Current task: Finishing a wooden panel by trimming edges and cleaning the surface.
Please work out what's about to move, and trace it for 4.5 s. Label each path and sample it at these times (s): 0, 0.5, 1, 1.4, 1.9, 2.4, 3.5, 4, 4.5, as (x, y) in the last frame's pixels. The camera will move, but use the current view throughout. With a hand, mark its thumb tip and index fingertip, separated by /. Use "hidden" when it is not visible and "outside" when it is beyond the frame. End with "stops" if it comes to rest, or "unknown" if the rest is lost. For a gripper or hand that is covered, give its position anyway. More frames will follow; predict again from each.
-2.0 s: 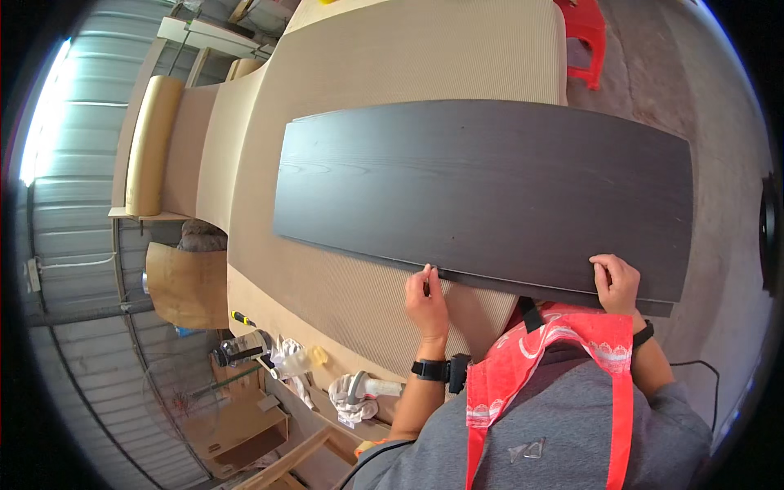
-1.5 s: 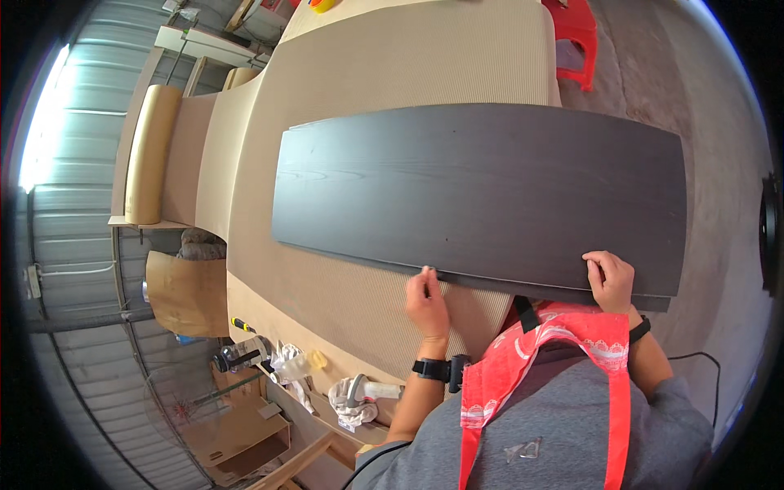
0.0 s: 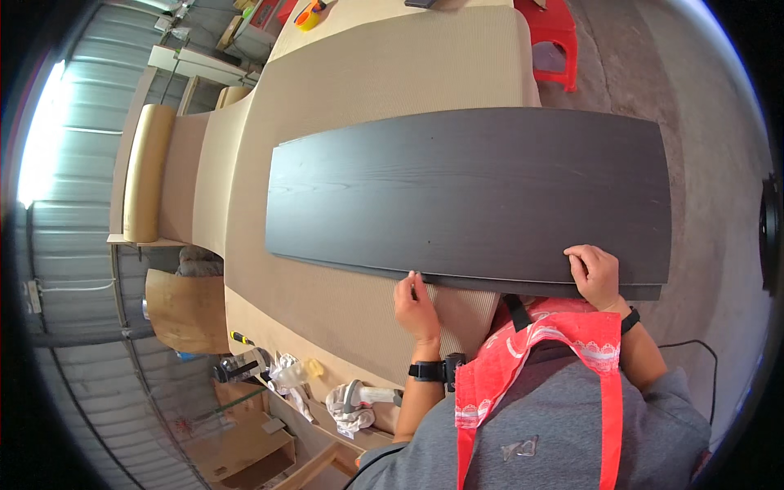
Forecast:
small dark touch-up crayon: (414, 289) hidden hidden hidden hidden hidden (464, 294) (465, 294) (429, 295)
left hand: (420, 274)/(417, 273) (419, 272)/(413, 273) (453, 278)/(448, 278) (448, 275)/(442, 272) (503, 283)/(498, 277) (468, 270)/(462, 271) (468, 278)/(464, 281) (472, 279)/(466, 278) (438, 279)/(431, 280)
right hand: (575, 255)/(572, 252) (574, 256)/(571, 254) (573, 256)/(570, 254) (609, 237)/(608, 233) (611, 233)/(610, 230) (606, 232)/(605, 230) (590, 253)/(589, 253) stops

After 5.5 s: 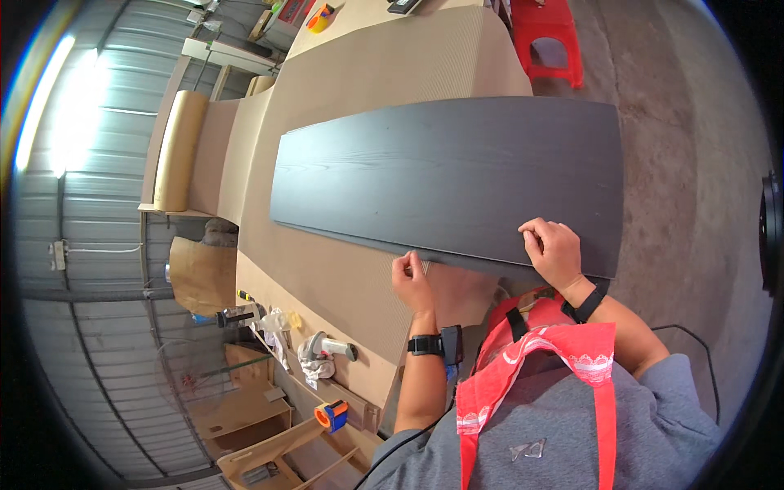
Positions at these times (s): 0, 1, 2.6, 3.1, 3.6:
small dark touch-up crayon: (408, 267) (445, 268) hidden hidden hidden
left hand: (416, 251)/(415, 254) (451, 253)/(448, 257) (494, 261)/(490, 261) (491, 257)/(486, 261) (486, 256)/(481, 258)

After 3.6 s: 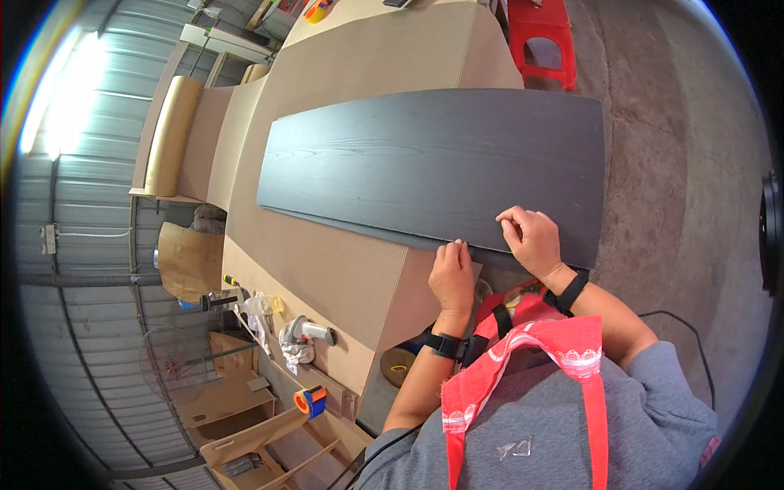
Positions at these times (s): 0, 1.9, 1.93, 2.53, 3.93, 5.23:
small dark touch-up crayon: hidden hidden hidden (417, 258) (425, 248) (410, 240)
left hand: (466, 243)/(461, 245) (469, 243)/(463, 245) (471, 244)/(465, 246) (425, 242)/(419, 243) (430, 234)/(425, 233) (411, 229)/(409, 235)

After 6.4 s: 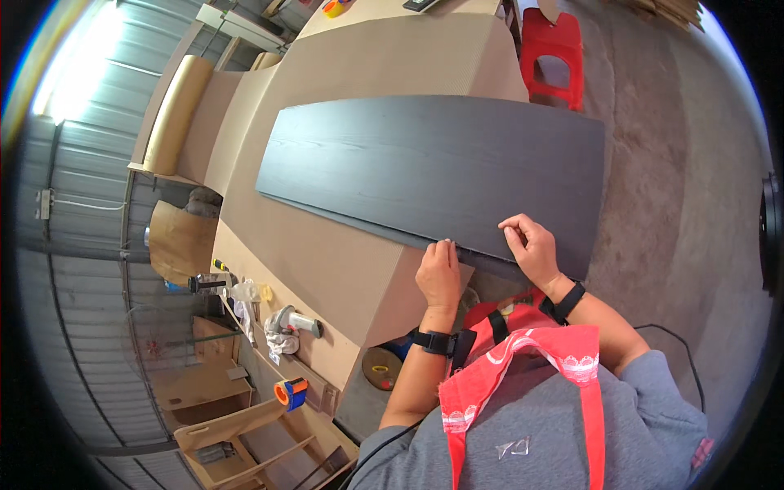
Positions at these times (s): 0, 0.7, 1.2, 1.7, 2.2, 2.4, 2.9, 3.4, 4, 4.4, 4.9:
yellow and black utility knife: (220, 265) (220, 265) (220, 265) (220, 265) (220, 265) (220, 265) (220, 265) (220, 265) (230, 248) (242, 197) (354, 248)
small dark touch-up crayon: hidden hidden (364, 315) (325, 267) (310, 284) stops
left hand: (455, 243)/(450, 245) (495, 274)/(494, 269) (371, 314)/(361, 307) (333, 278)/(320, 267) (310, 294)/(308, 297) (294, 285)/(295, 287) (253, 220)/(247, 226) (238, 266)/(235, 270) (231, 250)/(234, 252) (251, 222)/(251, 217) (350, 252)/(352, 246)
right hand: (510, 228)/(507, 227) (511, 230)/(507, 229) (514, 232)/(511, 228) (451, 230)/(455, 230) (409, 261)/(413, 257) (378, 265)/(383, 260) (356, 260)/(345, 253) (358, 260)/(349, 258) (366, 265)/(358, 266) (330, 243)/(303, 235) (388, 258)/(366, 240)

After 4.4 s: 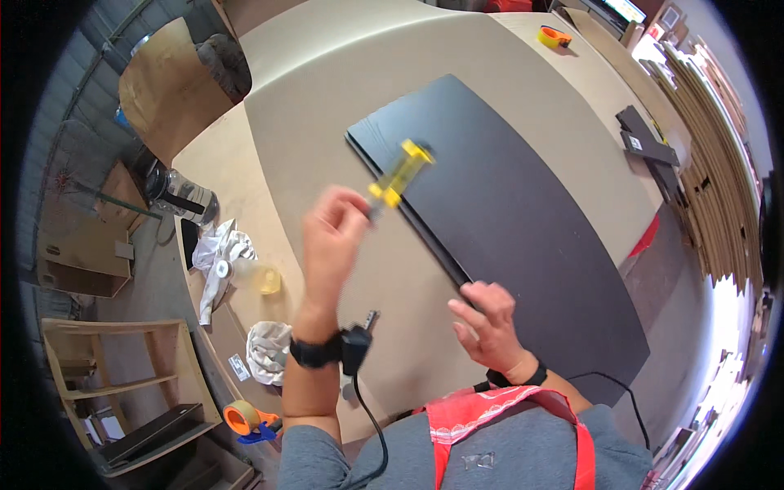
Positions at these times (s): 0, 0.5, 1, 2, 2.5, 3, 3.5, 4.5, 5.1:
yellow and black utility knife: (398, 178) (506, 366) (512, 294) (540, 325) (558, 356) (544, 335) (541, 322) (575, 388) (588, 415)
left hand: (359, 209)/(368, 204) (447, 329)/(447, 319) (435, 311)/(433, 303) (435, 310)/(432, 302) (432, 308)/(428, 301) (431, 306)/(427, 298) (433, 307)/(430, 300) (430, 305)/(426, 297) (427, 302)/(425, 295)
right hand: (458, 326)/(448, 306) (497, 369)/(490, 342) (493, 291)/(477, 268) (526, 320)/(503, 305) (541, 353)/(522, 334) (523, 333)/(503, 315) (519, 319)/(499, 301) (559, 385)/(544, 367) (570, 407)/(560, 390)

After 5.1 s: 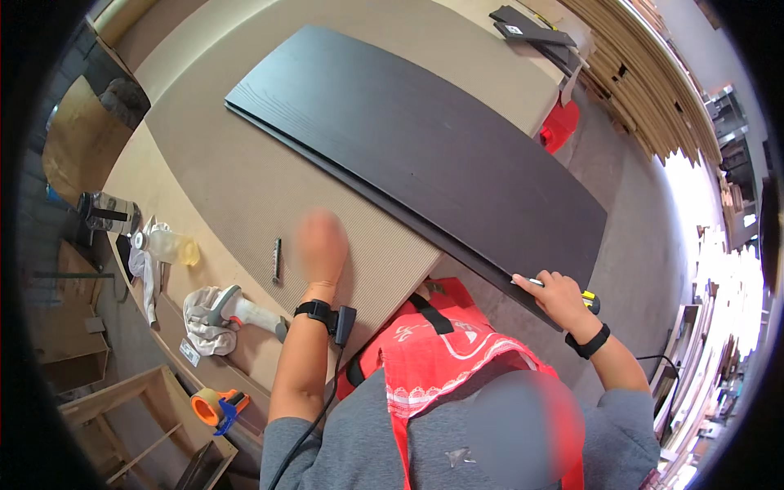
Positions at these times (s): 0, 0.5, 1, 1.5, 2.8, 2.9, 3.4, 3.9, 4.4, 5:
yellow and black utility knife: (559, 290) (504, 249) (511, 257) (510, 248) (511, 249) (516, 252) (514, 255) (519, 256) (507, 243) (534, 260)
left hand: (335, 224)/(331, 217) (336, 222)/(332, 216) (336, 224)/(332, 218) (336, 224)/(332, 219) (337, 224)/(332, 217) (337, 224)/(332, 217) (338, 223)/(333, 217) (338, 224)/(332, 215) (335, 222)/(331, 216) (348, 253)/(337, 230)
right hand: (538, 294)/(515, 275) (480, 254)/(463, 236) (492, 264)/(471, 247) (490, 255)/(463, 238) (492, 257)/(468, 242) (496, 260)/(471, 246) (494, 261)/(470, 249) (499, 263)/(477, 248) (487, 250)/(465, 237) (512, 266)/(489, 258)

